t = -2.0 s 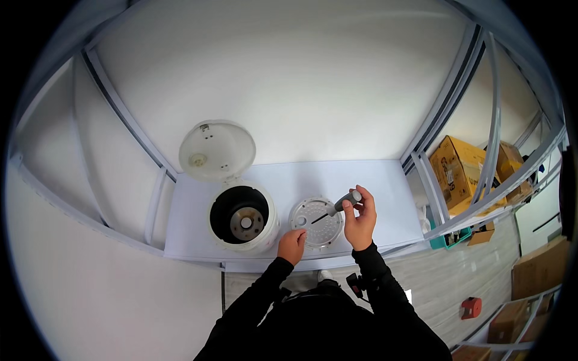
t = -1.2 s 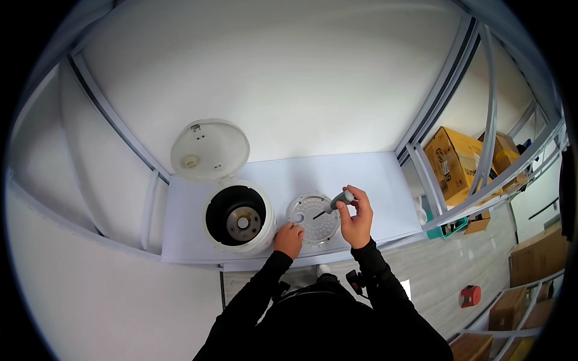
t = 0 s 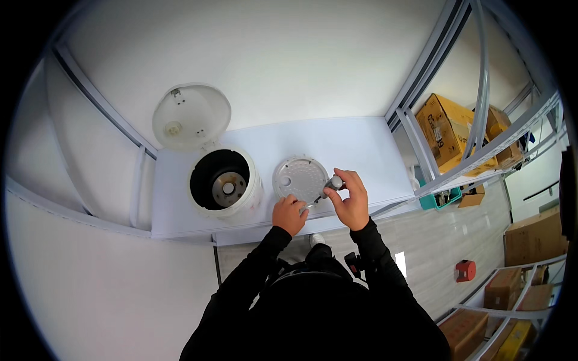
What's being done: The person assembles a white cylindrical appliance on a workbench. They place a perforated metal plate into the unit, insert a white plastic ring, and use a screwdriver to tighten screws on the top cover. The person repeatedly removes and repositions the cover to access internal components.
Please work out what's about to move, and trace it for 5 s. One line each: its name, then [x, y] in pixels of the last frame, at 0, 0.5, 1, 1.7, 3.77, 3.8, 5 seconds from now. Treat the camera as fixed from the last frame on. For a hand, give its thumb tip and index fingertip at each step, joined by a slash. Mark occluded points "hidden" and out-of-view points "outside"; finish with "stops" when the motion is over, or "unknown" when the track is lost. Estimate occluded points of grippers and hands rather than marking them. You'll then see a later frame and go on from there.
gray electric screwdriver: [331, 185] [336, 190] [337, 191] [333, 190] [324, 185] [325, 184] [319, 177]
left hand: [306, 212]/[304, 206] [313, 206]/[313, 201] stops
right hand: [327, 189]/[335, 169] [332, 193]/[341, 178] [333, 194]/[343, 179] [327, 196]/[336, 180] [326, 188]/[323, 171] [326, 188]/[323, 171] [320, 181]/[312, 163]

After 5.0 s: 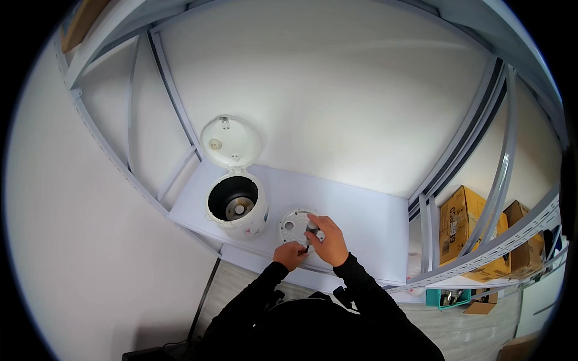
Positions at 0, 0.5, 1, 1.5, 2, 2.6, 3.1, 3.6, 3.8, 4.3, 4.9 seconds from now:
gray electric screwdriver: [312, 230] [327, 223] [343, 219] [337, 224] [332, 238] [331, 239] [328, 239] [325, 240] [325, 238] [353, 244] [370, 259]
perforated round metal plate: [299, 229] [299, 229] [299, 229] [299, 229] [303, 231] [303, 232] [302, 231] [299, 231] [299, 229] [328, 232] [351, 245]
left hand: [306, 255]/[303, 253] [306, 251]/[303, 249] [305, 248]/[304, 247] [307, 248]/[307, 248] [298, 247]/[295, 239] [298, 257]/[281, 228] [296, 256]/[281, 229] [293, 255]/[280, 231] [293, 254]/[280, 231] [319, 256]/[309, 231] [340, 268]/[333, 244]
right hand: [312, 234]/[309, 216] [325, 224]/[332, 208] [341, 219]/[349, 204] [334, 228]/[333, 214] [321, 239]/[325, 230] [324, 243]/[331, 235] [321, 243]/[327, 240] [317, 244]/[325, 240] [318, 242]/[326, 239] [346, 245]/[352, 242] [364, 259]/[370, 256]

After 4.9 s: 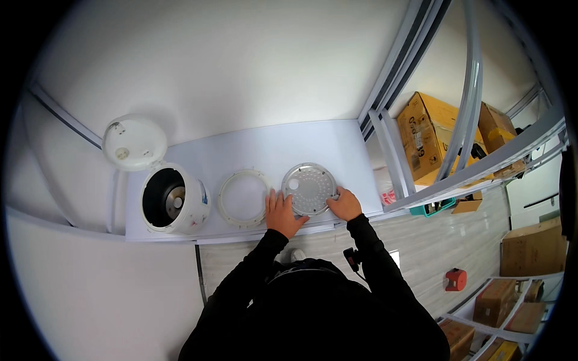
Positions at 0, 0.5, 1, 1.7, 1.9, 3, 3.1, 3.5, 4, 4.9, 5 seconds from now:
gray electric screwdriver: [335, 197] [325, 195] [318, 186] [176, 196] [159, 200] [192, 224] [199, 220] [168, 201] [139, 188] stops
perforated round metal plate: [309, 189] [300, 189] [298, 189] stops
white rice cooker with hinged lid: [171, 199] [171, 199] [171, 199] [171, 199] [168, 198] [180, 193] [179, 189] [168, 176] [162, 175] stops
left hand: [307, 217]/[289, 195] [299, 217]/[280, 198] [286, 209]/[277, 195] [132, 189]/[127, 184] [132, 175]/[131, 170] [125, 156]/[140, 138] [121, 162]/[135, 143] [131, 187]/[126, 170] [123, 195]/[126, 183] [121, 193]/[128, 190] [121, 193]/[128, 191]
right hand: [329, 199]/[334, 194] [318, 198]/[324, 189] [313, 186]/[322, 171] [164, 197]/[168, 185] [151, 200]/[153, 192] [169, 225]/[168, 220] [176, 220]/[174, 217] [162, 204]/[165, 195] [126, 193]/[132, 182] stops

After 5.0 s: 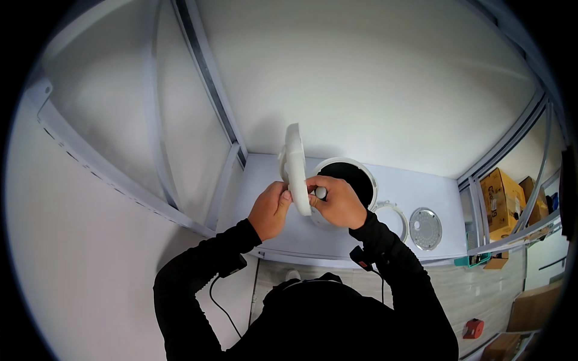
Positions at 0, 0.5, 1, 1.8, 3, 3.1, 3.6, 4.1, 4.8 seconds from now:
gray electric screwdriver: [321, 192] [320, 192] [318, 193] [321, 190] [340, 191] [343, 193] [374, 228] [436, 288] [455, 280]
white steam valve cap: hidden hidden hidden [284, 188] [276, 183] [272, 180] [297, 232] [419, 273] [442, 270]
cream cylindrical steam valve base: hidden hidden hidden [307, 185] [317, 187] [320, 187] [356, 216] [436, 280] [452, 273]
left hand: [288, 192]/[289, 192] [289, 188]/[291, 189] [285, 182]/[290, 193] [284, 189]/[291, 187] [271, 185]/[279, 171] [264, 183]/[274, 169] [295, 225]/[310, 224] [427, 279]/[429, 268] [445, 276]/[452, 269]
right hand: [306, 198]/[306, 186] [306, 197]/[306, 184] [305, 198]/[304, 183] [304, 196]/[302, 180] [324, 194]/[321, 178] [326, 195]/[325, 179] [355, 226]/[360, 208] [426, 286]/[440, 271] [448, 277]/[452, 273]

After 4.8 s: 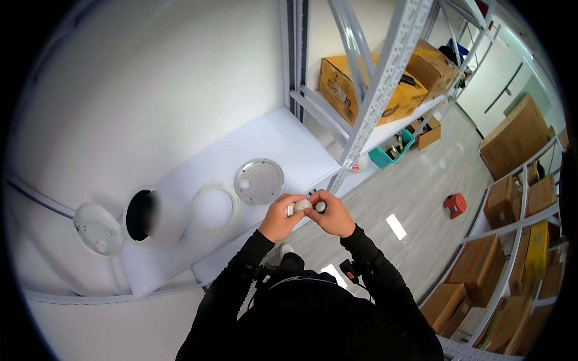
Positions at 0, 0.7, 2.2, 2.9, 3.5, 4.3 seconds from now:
gray electric screwdriver: [321, 207] [310, 169] [308, 161] stops
white steam valve cap: [292, 209] [290, 178] hidden hidden hidden hidden
cream cylindrical steam valve base: [303, 205] [299, 170] [291, 167] stops
left hand: [301, 213]/[305, 199] [294, 185]/[288, 174] [295, 184]/[290, 172] [294, 191]/[291, 182] [300, 184]/[290, 178] [295, 187]/[287, 179]
right hand: [306, 211]/[312, 202] [303, 174]/[303, 169] [302, 167]/[302, 159] [300, 169]/[299, 162] stops

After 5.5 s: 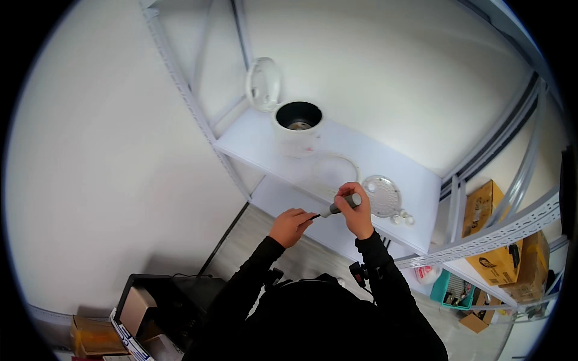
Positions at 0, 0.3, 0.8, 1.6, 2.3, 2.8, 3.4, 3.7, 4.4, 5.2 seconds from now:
gray electric screwdriver: [343, 205] [278, 198] [308, 163] [354, 133] [293, 127] [282, 134] [289, 126] [295, 127] stops
left hand: [310, 222]/[315, 215] [253, 214]/[256, 207] [274, 177]/[276, 168] [295, 140]/[287, 142] [271, 136]/[266, 134] [273, 130]/[275, 128] [294, 120]/[300, 122] [298, 119]/[304, 119] stops
right hand: [336, 199]/[341, 190] [270, 200]/[273, 187] [302, 161]/[304, 157] [354, 128]/[356, 128] [290, 135]/[293, 124] [276, 140]/[279, 132] [279, 129]/[287, 120] [286, 129]/[297, 128] [289, 128]/[298, 128] [286, 134]/[299, 131]

